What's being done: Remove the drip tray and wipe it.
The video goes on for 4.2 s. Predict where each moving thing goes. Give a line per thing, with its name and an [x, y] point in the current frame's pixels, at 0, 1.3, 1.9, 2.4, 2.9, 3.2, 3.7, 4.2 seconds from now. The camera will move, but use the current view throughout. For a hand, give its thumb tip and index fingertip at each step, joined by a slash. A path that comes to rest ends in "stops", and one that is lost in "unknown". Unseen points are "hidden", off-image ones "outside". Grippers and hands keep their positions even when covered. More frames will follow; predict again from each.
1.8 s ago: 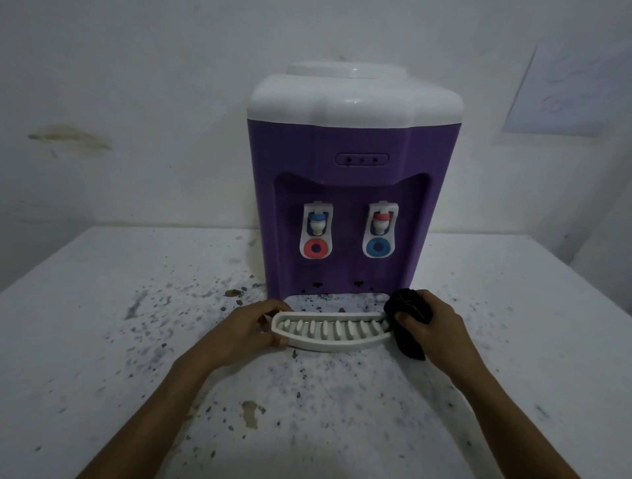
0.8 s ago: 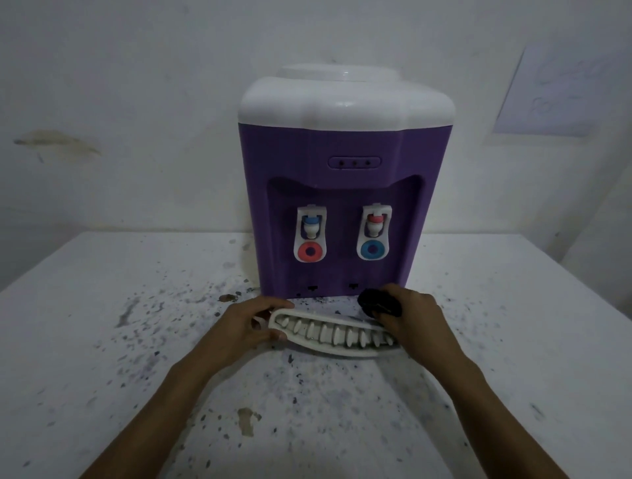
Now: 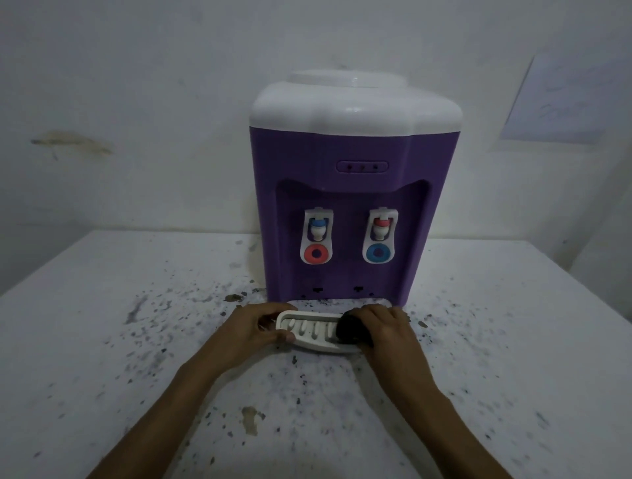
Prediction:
white ribbed drip tray: [334, 331] [357, 325] [357, 325] [357, 325] [357, 325] [357, 325] [357, 325] [331, 336]
black cloth with yellow-green lining: [352, 329] [364, 320] [358, 345] [354, 391] [367, 386] [341, 392] [310, 396] [300, 389]
left hand: [294, 337]/[300, 312] [342, 335]/[339, 297] [334, 316]/[343, 315] [348, 355]/[342, 360] [357, 349]/[353, 357] [321, 323]/[319, 324] [290, 332]/[309, 321] [266, 326]/[281, 310]
right hand: [360, 344]/[349, 318] [375, 302]/[357, 295] [377, 317]/[366, 309] [371, 337]/[365, 345] [387, 346]/[381, 349] [346, 354]/[347, 352] [305, 348]/[306, 340] [343, 356]/[336, 308]

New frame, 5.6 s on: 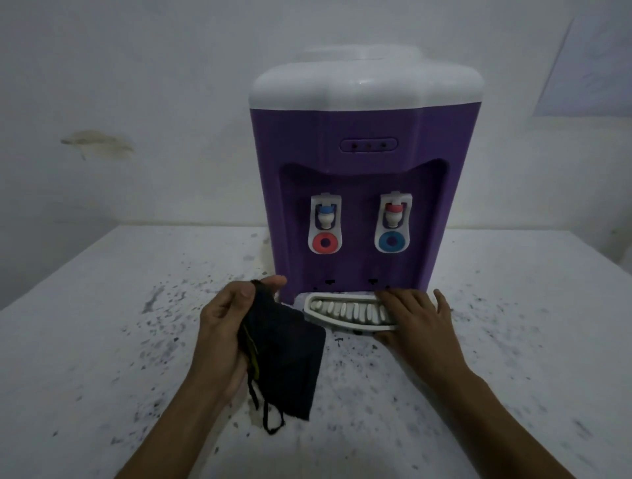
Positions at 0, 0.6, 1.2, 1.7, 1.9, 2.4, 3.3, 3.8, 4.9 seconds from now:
black cloth with yellow-green lining: [283, 354] [293, 373] [296, 378] [301, 378] stops
left hand: [256, 285]/[272, 289] [315, 323]/[317, 290] [318, 312]/[320, 329] [317, 315]/[323, 305] [317, 306]/[328, 285] [325, 307]/[328, 291] [320, 310]/[329, 294] [315, 311]/[325, 291] [312, 307]/[324, 294]

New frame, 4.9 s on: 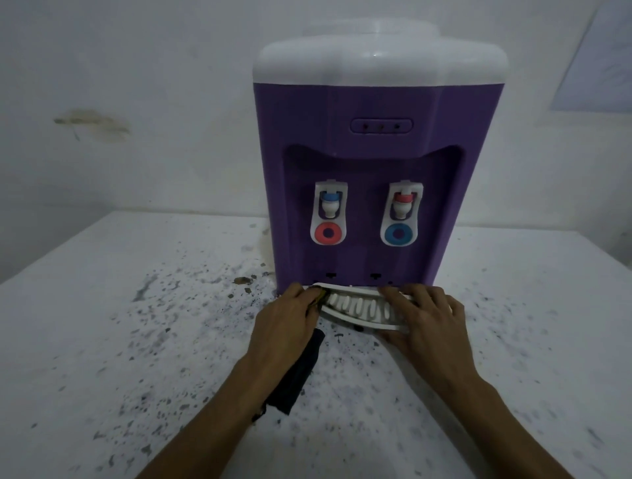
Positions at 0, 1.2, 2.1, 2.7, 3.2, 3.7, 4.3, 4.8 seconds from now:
black cloth with yellow-green lining: [298, 373] [304, 376] [273, 359] [299, 389] [272, 350] [304, 384] [274, 365] [274, 353]
left hand: [312, 300]/[325, 288] [331, 307]/[336, 312] [350, 310]/[357, 313] [342, 319]/[345, 332] [335, 357]/[334, 348] [344, 318]/[357, 308] [357, 321]/[355, 339] [357, 320]/[364, 324]
right hand: [380, 332]/[389, 290] [376, 335]/[390, 291] [372, 342]/[385, 295] [373, 338]/[384, 293] [370, 337]/[381, 294] [368, 338]/[382, 293] stops

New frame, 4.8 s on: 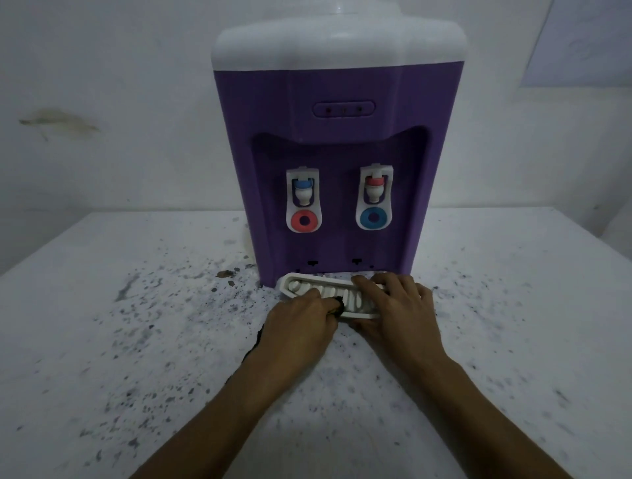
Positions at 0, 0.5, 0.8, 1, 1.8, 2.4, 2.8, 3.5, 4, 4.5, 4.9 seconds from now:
black cloth with yellow-green lining: [257, 342] [265, 351] [269, 350] [265, 351] [269, 348] [278, 348] [273, 342] [278, 351] [288, 356] [280, 345] [289, 352]
left hand: [336, 304]/[344, 307] [346, 299]/[359, 278] [348, 302]/[353, 318] [345, 307]/[343, 326] [353, 306]/[365, 292] [360, 306]/[362, 322] [353, 308]/[368, 306] [362, 330]/[377, 326] [366, 316]/[377, 293] [361, 320]/[382, 314] [377, 314]/[394, 297]
right hand: [347, 323]/[359, 279] [356, 326]/[360, 277] [355, 321]/[360, 275] [356, 319]/[362, 276] [357, 321]/[360, 276] [360, 315]/[366, 264] [361, 318]/[366, 271] [388, 323]/[378, 285] [384, 322]/[374, 288] [385, 326]/[375, 288] [379, 324]/[371, 293]

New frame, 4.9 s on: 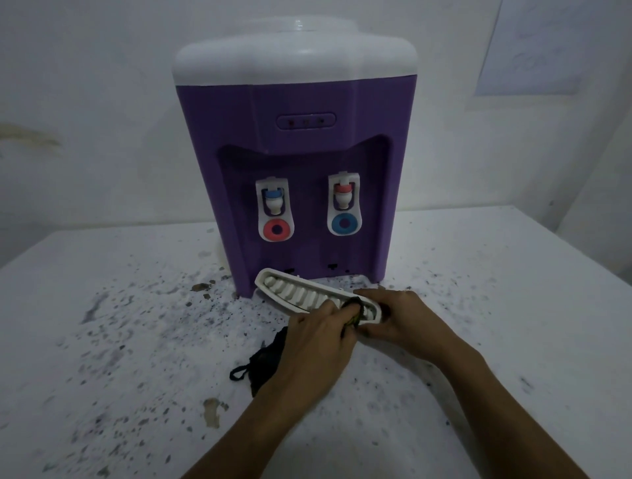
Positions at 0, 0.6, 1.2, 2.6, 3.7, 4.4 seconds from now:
black cloth with yellow-green lining: [267, 361] [274, 364] [273, 364] [280, 363] [291, 373] [340, 299]
left hand: [351, 317]/[367, 300] [356, 317]/[368, 322] [355, 319]/[362, 340] [366, 319]/[371, 326] [369, 320]/[372, 322] [345, 313]/[348, 278]
right hand: [355, 327]/[346, 297] [354, 329]/[350, 304] [352, 327]/[344, 292] [361, 319]/[352, 285] [361, 321]/[347, 295] [362, 318]/[357, 290]

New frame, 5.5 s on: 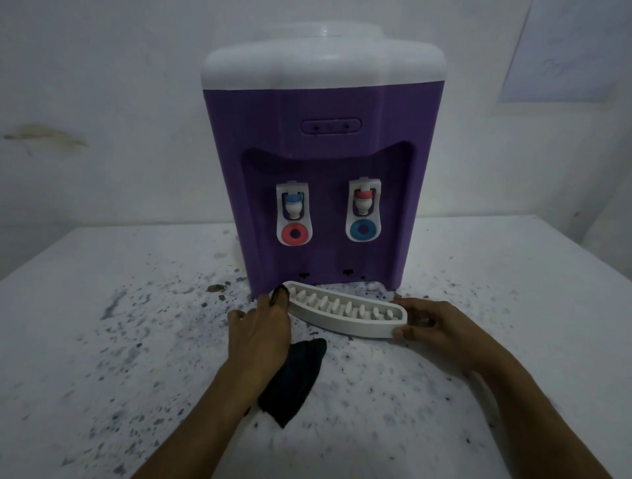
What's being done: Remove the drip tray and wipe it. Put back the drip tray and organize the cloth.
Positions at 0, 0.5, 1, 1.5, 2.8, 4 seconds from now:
black cloth with yellow-green lining: [292, 375] [288, 365] [387, 320] [323, 393] [321, 363] [378, 413]
left hand: [285, 316]/[283, 281] [296, 292]/[301, 278] [381, 335]/[400, 312] [340, 328]/[355, 317] [331, 311]/[335, 271] [274, 311]/[275, 300]
right hand: [394, 329]/[387, 305] [396, 327]/[389, 302] [387, 332]/[378, 314] [394, 334]/[382, 307] [316, 358]/[319, 320] [393, 340]/[396, 342]

